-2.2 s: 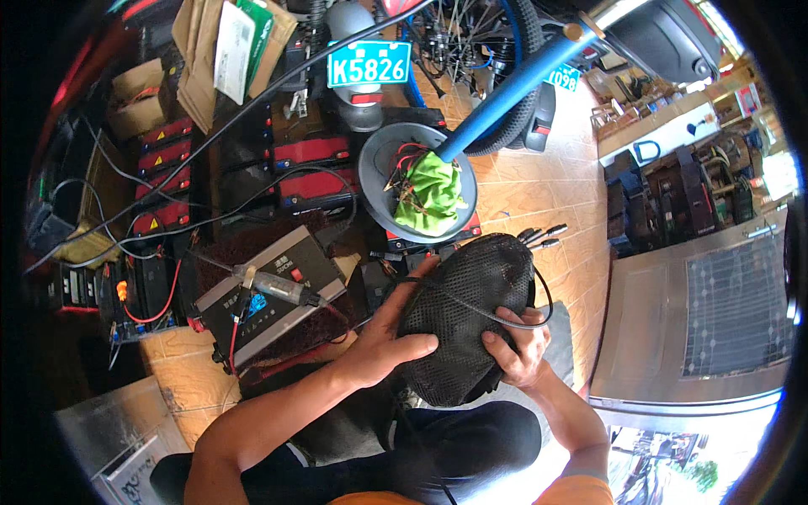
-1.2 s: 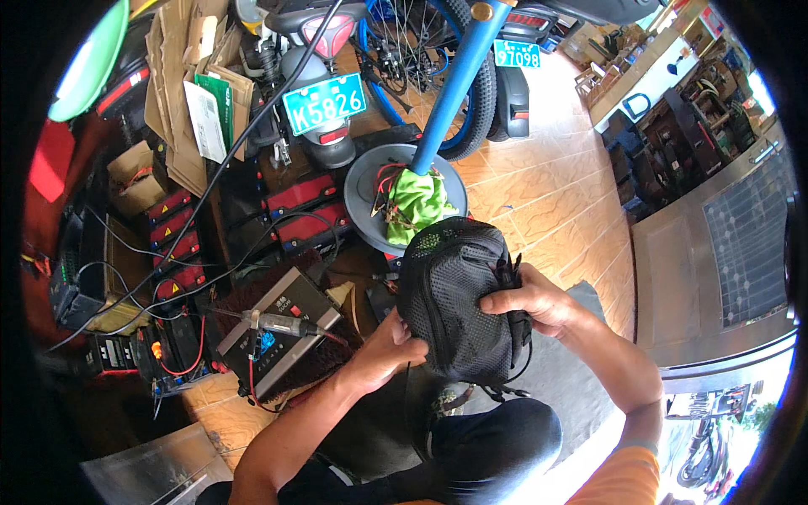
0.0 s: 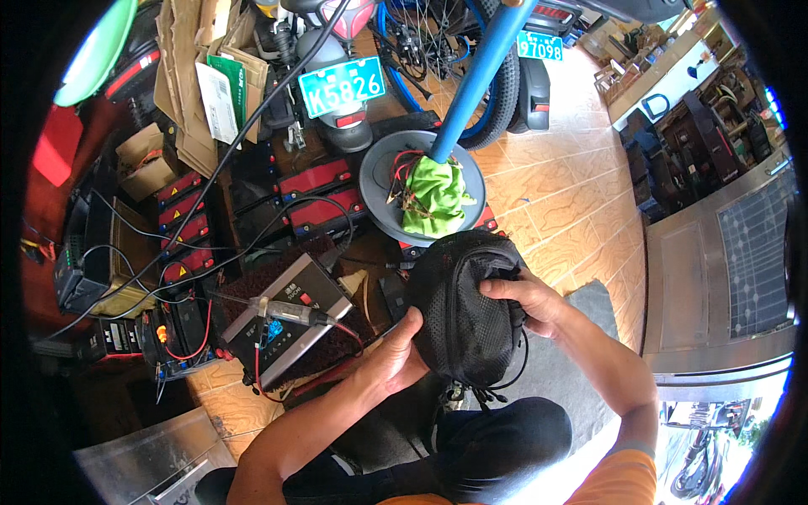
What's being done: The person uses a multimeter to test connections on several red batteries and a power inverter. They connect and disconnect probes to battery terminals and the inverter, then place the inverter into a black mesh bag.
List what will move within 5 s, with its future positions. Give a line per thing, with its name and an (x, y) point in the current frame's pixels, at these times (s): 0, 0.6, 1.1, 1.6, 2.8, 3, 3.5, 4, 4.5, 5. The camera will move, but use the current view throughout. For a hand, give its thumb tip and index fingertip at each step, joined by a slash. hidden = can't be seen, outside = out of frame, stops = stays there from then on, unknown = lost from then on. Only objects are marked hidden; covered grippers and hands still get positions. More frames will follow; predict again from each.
black mesh bag: (465, 307) (466, 297) (453, 292) (462, 293) (459, 292) (460, 294) (486, 281) (493, 266) (496, 269) (501, 267)
left hand: (412, 308)/(454, 299) (408, 292)/(462, 283) (376, 275)/(459, 270) (395, 283)/(470, 268) (426, 272)/(468, 263) (423, 272)/(467, 263) (431, 265)/(494, 257) (431, 264)/(477, 256) (464, 296)/(476, 268) (530, 340)/(465, 281)
right hand: (482, 282)/(468, 276) (497, 291)/(500, 271) (514, 257)/(504, 221) (502, 276)/(494, 228) (507, 267)/(504, 222) (514, 265)/(511, 221) (564, 221)/(557, 180) (579, 200)/(574, 167) (588, 211)/(581, 172) (583, 231)/(580, 183)

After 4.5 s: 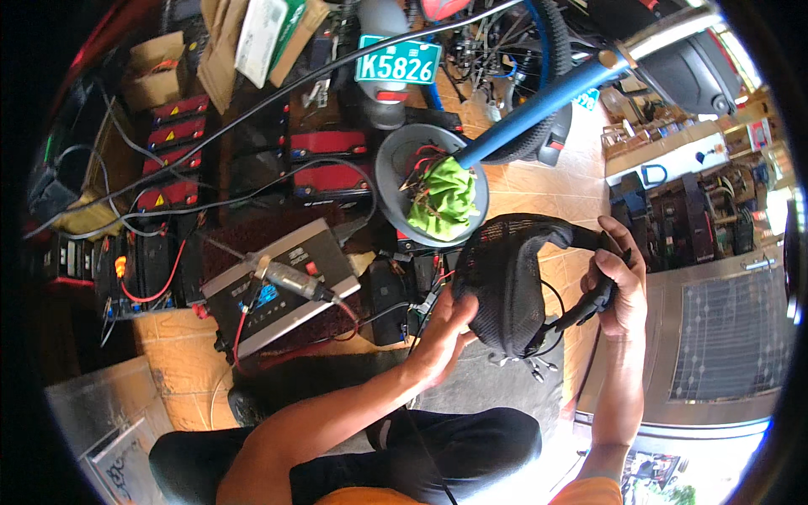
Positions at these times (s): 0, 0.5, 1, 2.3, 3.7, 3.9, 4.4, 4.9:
black mesh bag: (504, 284) (510, 284) (507, 291) (523, 300) (551, 311) (567, 307) (529, 286) (576, 248)
left hand: (474, 303)/(477, 278) (518, 356)/(468, 287) (453, 289)/(481, 279) (502, 311)/(512, 302) (475, 326)/(482, 332) (467, 327)/(463, 327) (462, 349)/(442, 332) (494, 356)/(502, 351)
right hand: (601, 256)/(599, 221) (595, 272)/(599, 231) (599, 275)/(595, 228) (582, 277)/(580, 234) (608, 303)/(610, 275) (613, 297)/(618, 274) (556, 279)/(557, 263) (621, 225)/(611, 214)

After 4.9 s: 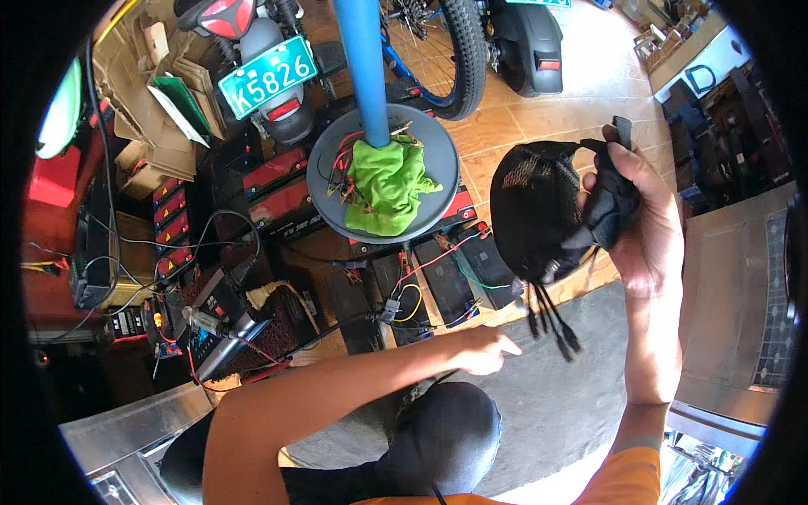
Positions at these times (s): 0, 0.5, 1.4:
black mesh bag: (545, 212) (461, 252) (452, 282)
left hand: (497, 362)/(517, 352) (528, 415)/(524, 379) (285, 416)/(286, 403)
right hand: (621, 150)/(603, 134) (519, 201)/(510, 187) (486, 260)/(477, 241)

